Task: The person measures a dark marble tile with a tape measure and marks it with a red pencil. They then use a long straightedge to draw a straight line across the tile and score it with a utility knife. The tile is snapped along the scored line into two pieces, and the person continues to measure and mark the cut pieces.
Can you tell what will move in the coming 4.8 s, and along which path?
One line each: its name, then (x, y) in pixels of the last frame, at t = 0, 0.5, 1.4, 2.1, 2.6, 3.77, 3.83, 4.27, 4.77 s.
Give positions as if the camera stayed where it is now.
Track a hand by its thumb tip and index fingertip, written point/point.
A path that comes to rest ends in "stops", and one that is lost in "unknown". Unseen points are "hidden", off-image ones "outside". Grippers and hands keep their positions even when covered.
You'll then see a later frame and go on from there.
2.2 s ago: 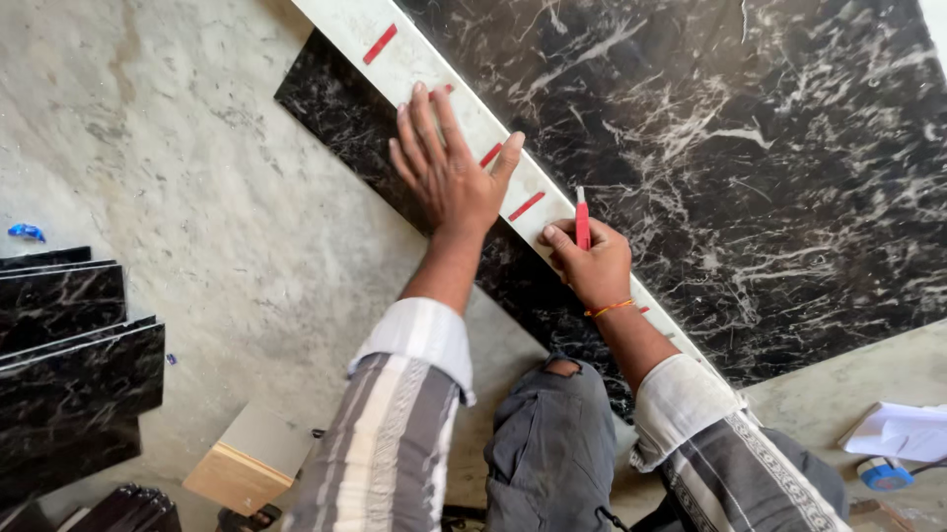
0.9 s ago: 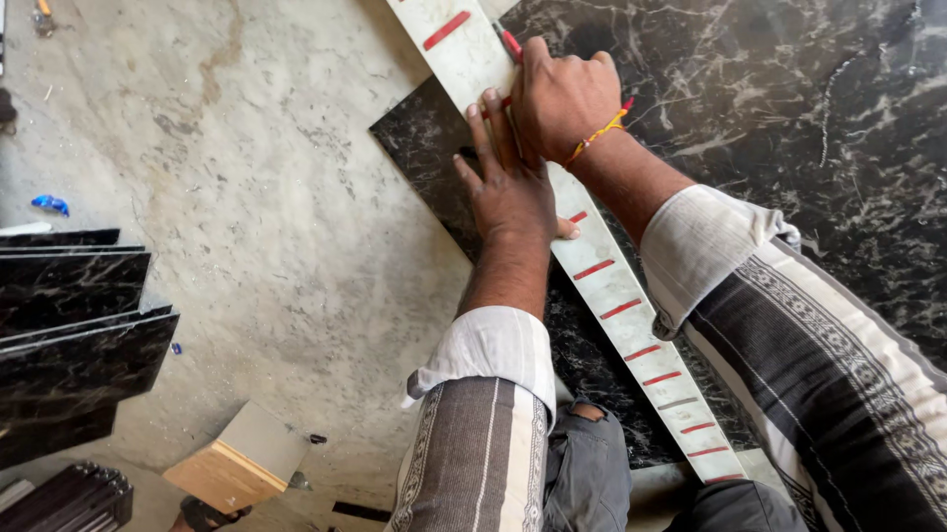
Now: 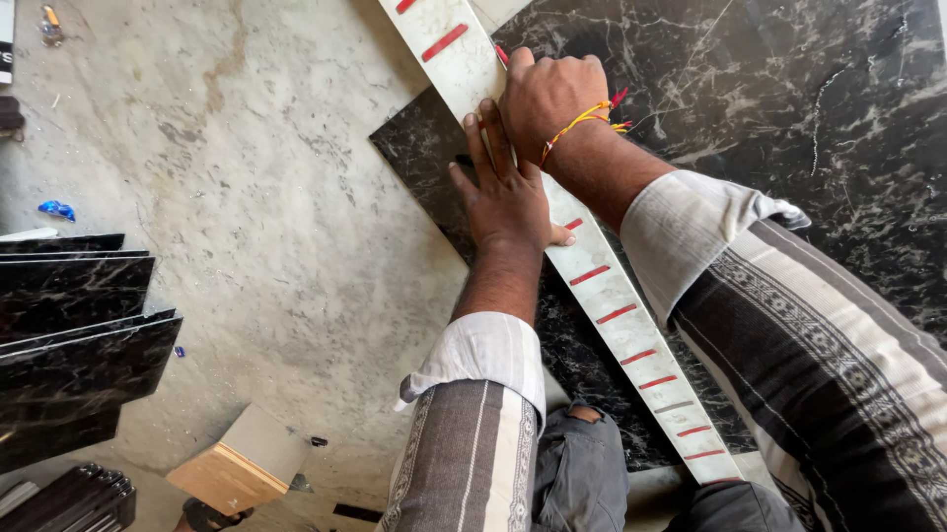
red utility knife: (503, 58) (556, 162) (711, 457) (702, 352) (512, 52) (555, 130) (575, 170) (716, 442) (740, 467)
left hand: (569, 242)/(516, 104) (540, 197)/(507, 94) unknown
right hand: (510, 107)/(535, 83) (573, 187)/(585, 186) (730, 482)/(739, 482) (710, 378)/(722, 378) (516, 80)/(539, 69) (569, 152)/(585, 146) (591, 194)/(607, 189) (732, 460)/(744, 458) (748, 488)/(759, 484)

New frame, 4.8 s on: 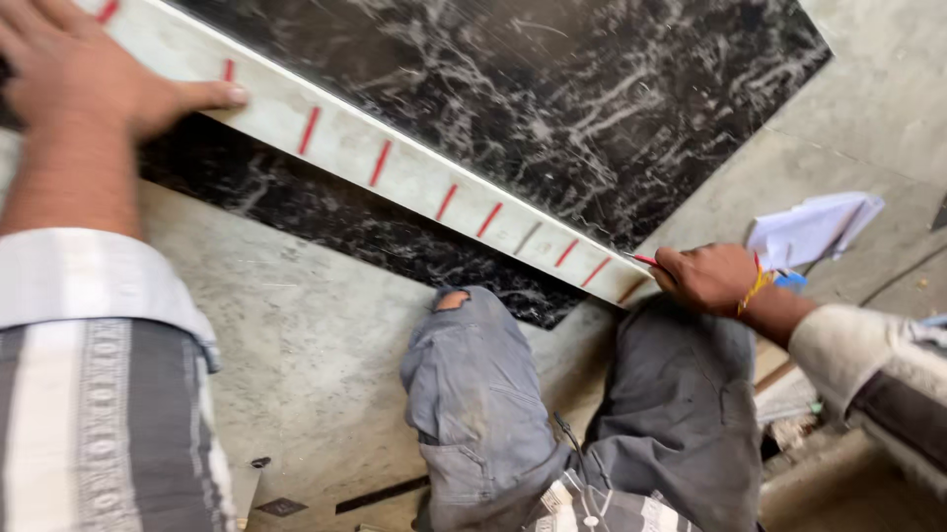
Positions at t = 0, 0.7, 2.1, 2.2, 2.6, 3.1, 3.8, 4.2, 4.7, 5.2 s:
white straightedge with red stripes: (141, 37) (182, 57) outside outside outside stops
red utility knife: (645, 262) (574, 192) (917, 16) (864, 47) (731, 208) stops
wide black marble tile: (518, 96) (518, 96) (518, 96) (518, 96) (518, 96) (515, 86) (591, 103) (633, 114) (567, 98) (592, 122)
left hand: (238, 97)/outside (408, 250)/(313, 224) outside (543, 422)/(463, 395) (544, 268)/(485, 290) (493, 276)/(498, 274) (486, 312)/(503, 293) (496, 302)/(514, 269) (472, 325)/(452, 302) (496, 343)/(487, 339)
right hand: (654, 276)/(664, 267) (551, 245)/(574, 184) (834, 55)/(915, 2) (808, 98)/(851, 64) (729, 188)/(737, 154) (730, 84)/outside (680, 192)/(646, 203) (702, 248)/(675, 262) (628, 223)/(618, 231) (638, 312)/(567, 266)

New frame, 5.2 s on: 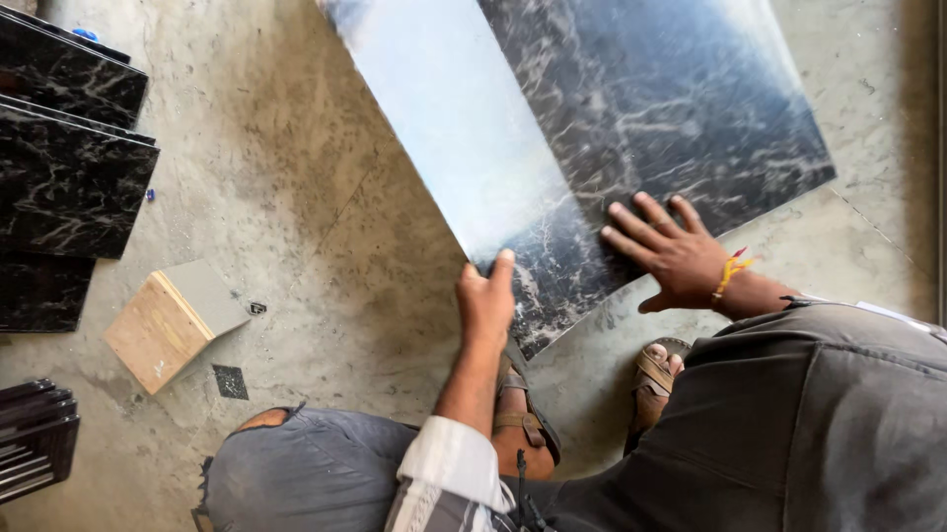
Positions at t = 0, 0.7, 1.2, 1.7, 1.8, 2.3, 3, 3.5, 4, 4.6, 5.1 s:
red utility knife: (771, 293) (771, 293) (784, 301) (624, 275) (597, 267) (520, 157) (522, 152) (593, 297) (583, 284) (575, 264) (569, 259)
wide black marble tile: (666, 96) (723, 109) (727, 135) (711, 136) (708, 133) (692, 116) stops
narrow black marble tile strip: (459, 133) (593, 121) (594, 145) (608, 152) (605, 152) (600, 153) (600, 153) (600, 153) (602, 155) (599, 137) (593, 123)
left hand: (509, 259)/(503, 267) (659, 268)/(631, 214) (637, 283)/(627, 230) (629, 270)/(637, 257) (595, 254)/(597, 242) (516, 163)/(529, 171) (519, 159)/(535, 166) (588, 300)/(590, 312) (594, 273)/(596, 281) (600, 256)/(607, 266) (595, 261)/(603, 263)
right hand: (643, 317)/(599, 235) (793, 236)/(779, 228) (779, 311)/(792, 303) (667, 284)/(663, 252) (681, 270)/(677, 213) (688, 279)/(682, 210) (690, 287)/(684, 210) (689, 289)/(683, 212) (693, 244)/(717, 193) (730, 233)/(722, 216) (718, 287)/(718, 217)

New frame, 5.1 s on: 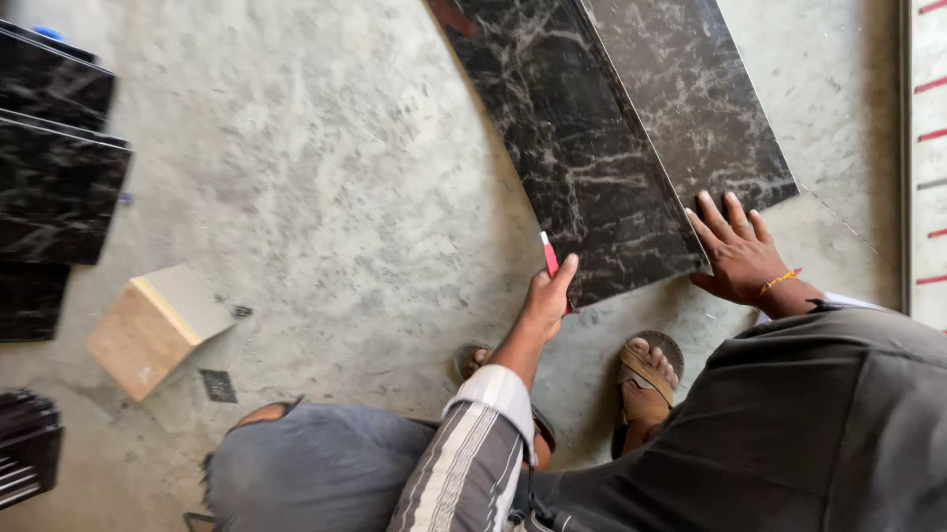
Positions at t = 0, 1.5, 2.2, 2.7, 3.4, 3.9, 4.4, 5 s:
red utility knife: (550, 257) (180, 355) (211, 332) (224, 328) (126, 372) (79, 393) (144, 381) (219, 339)
wide black marble tile: (681, 89) (681, 89) (681, 89) (599, 85) (636, 93) (584, 195) (537, 152) (537, 152)
narrow black marble tile strip: (570, 126) (290, 195) (307, 170) (313, 169) (231, 231) (139, 206) (255, 220) (339, 200)
left hand: (575, 259)/(583, 261) (243, 365)/(247, 349) (255, 334)/(275, 326) (269, 323)/(284, 314) (234, 364)/(169, 360) (158, 359)/(171, 352) (274, 381)/(203, 377) (276, 336)/(287, 302)
right hand: (693, 281)/(692, 214) (727, 204)/(802, 132) (721, 214)/(803, 142) (742, 205)/(800, 159) (753, 205)/(753, 195) (804, 191)/(817, 194) (759, 181)/(784, 166) (704, 253)/(699, 266)

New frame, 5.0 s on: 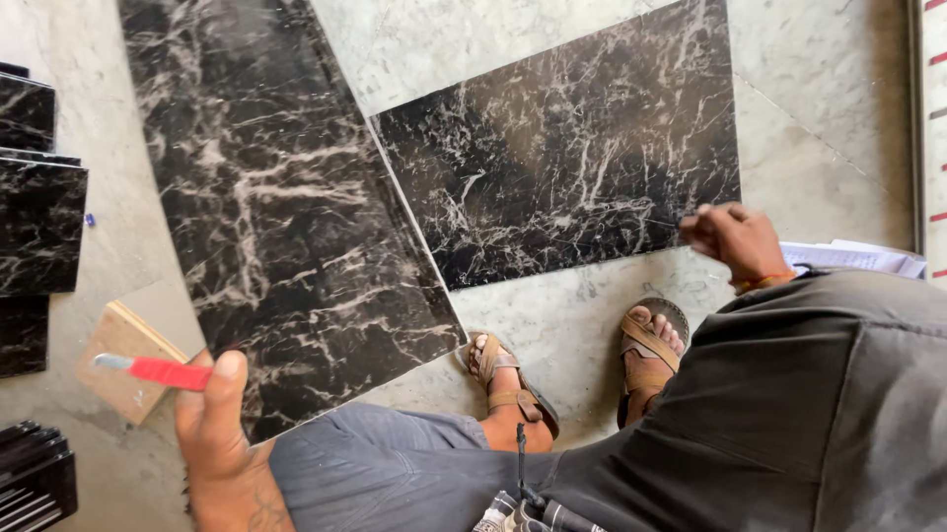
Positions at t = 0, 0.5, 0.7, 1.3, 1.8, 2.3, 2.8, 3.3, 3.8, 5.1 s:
red utility knife: (166, 372) (223, 325) (380, 283) (488, 255) (444, 232) (456, 218) (455, 217) (450, 220) (454, 220) (458, 220)
narrow black marble tile strip: (281, 199) (322, 173) (405, 160) (465, 146) (462, 125) (491, 121) stops
left hand: (232, 360)/(243, 320) (283, 320)/(280, 329) (417, 299)/(414, 312) (499, 249)/(499, 266) (467, 226)/(465, 223) (482, 222)/(468, 219) (479, 222)/(467, 221) (477, 218)/(468, 216) (483, 225)/(474, 231) (485, 227)/(476, 232)
right hand: (701, 209)/(697, 223) (672, 190)/(660, 190) (644, 210)/(627, 212) (629, 241)/(626, 230) (626, 283)/(625, 270) (625, 284)/(629, 273) (623, 284)/(641, 281) stops

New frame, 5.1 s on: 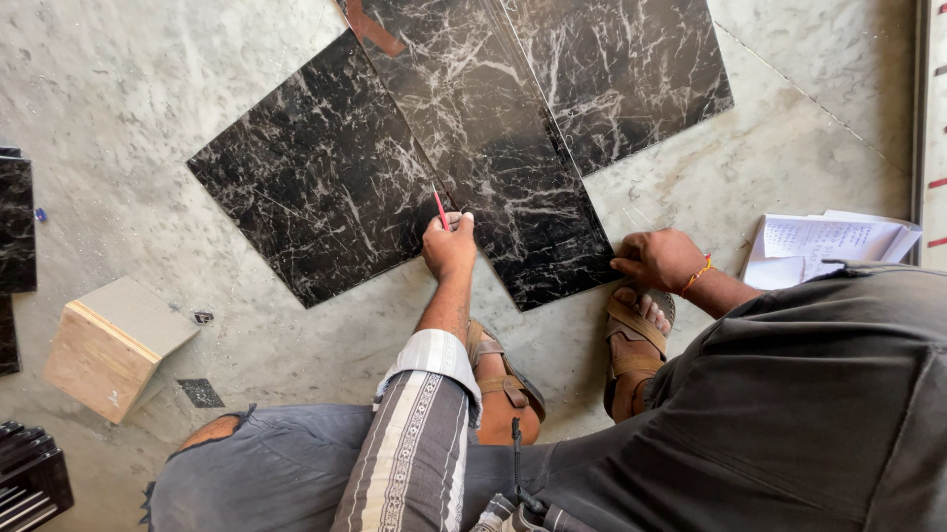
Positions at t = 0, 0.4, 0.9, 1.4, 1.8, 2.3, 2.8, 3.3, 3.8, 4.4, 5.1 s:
red utility knife: (441, 210) (503, 196) (736, 224) (885, 180) (645, 188) (602, 119) (892, 246) (813, 307) (708, 156) (720, 96) (789, 65)
narrow black marble tile strip: (471, 111) (446, 79) stops
blue tape measure: hidden hidden (785, 312) (785, 312) (785, 312) (785, 312) (785, 312) (785, 307) (662, 165) (671, 102) (733, 81)
left hand: (469, 216)/(460, 220) (519, 210)/(524, 212) (580, 192)/(560, 165) (546, 165)/(498, 47) (551, 164)/(501, 42) (553, 164)/(502, 41) (550, 162)/(499, 40) (541, 159)/(494, 40) (581, 89)/(572, 78) (463, 173)/(454, 166) (430, 224)/(425, 222)
right hand: (614, 265)/(628, 260) (618, 246)/(618, 245) (754, 199)/(732, 202) (857, 211)/(875, 200) (643, 201)/(654, 201) (597, 129)/(612, 141) (857, 246)/(863, 249) (753, 307)/(797, 309) (675, 156)/(679, 160) (668, 90)/(670, 89) (732, 63)/(736, 60)

